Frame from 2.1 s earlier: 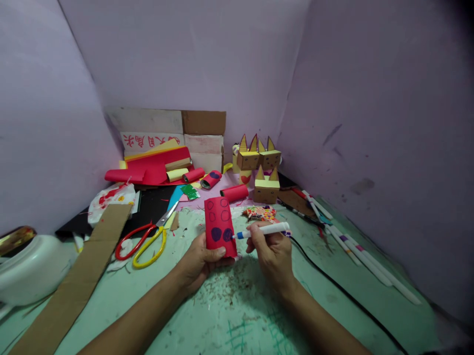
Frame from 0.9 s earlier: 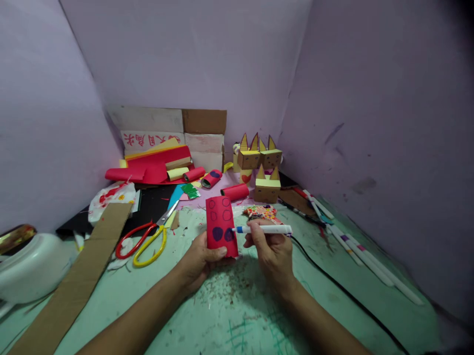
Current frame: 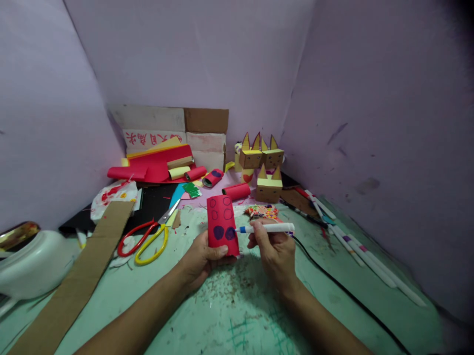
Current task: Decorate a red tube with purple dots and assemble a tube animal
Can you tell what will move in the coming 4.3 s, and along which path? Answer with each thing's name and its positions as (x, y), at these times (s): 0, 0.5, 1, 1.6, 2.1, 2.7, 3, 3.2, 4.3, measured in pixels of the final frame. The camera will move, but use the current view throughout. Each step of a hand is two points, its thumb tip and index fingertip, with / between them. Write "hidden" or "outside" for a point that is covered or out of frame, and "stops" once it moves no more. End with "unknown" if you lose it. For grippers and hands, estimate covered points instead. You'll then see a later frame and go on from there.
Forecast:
right hand: (256, 222)/(250, 228) (253, 226)/(248, 235) (255, 223)/(250, 231) (252, 225)/(247, 232) (251, 227)/(245, 234) (251, 228)/(245, 233) (249, 229)/(244, 236) (253, 227)/(248, 233) (255, 225)/(250, 232)

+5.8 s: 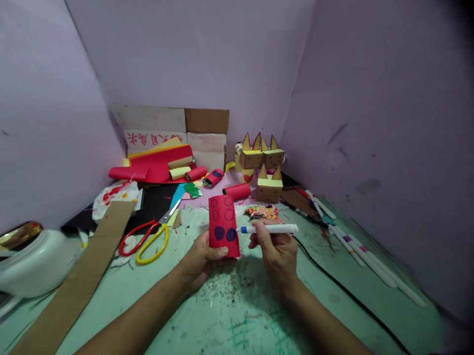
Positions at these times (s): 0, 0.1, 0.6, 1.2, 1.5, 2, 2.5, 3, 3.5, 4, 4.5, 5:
red paper tube with drawn circles and purple dots: (224, 226) (224, 226) (224, 227) (237, 243) (242, 253) (225, 226) stops
white marker with blue tip: (268, 229) (268, 229) (268, 232) (265, 221) (264, 222) (272, 205) (276, 219) (266, 219) (258, 220) stops
left hand: (235, 251)/(232, 232) (235, 252)/(231, 233) (237, 253)/(233, 233) (231, 277)/(243, 252) (233, 283)/(248, 257) (235, 254)/(226, 234) (233, 248)/(221, 231) (235, 246)/(228, 238) (235, 247)/(229, 239) stops
right hand: (257, 222)/(251, 229) (257, 223)/(251, 228) (257, 225)/(251, 232) (256, 215)/(252, 208) (261, 223)/(246, 205) (266, 200)/(265, 196) (264, 214)/(256, 216) (253, 214)/(247, 217) (245, 218)/(242, 215) stops

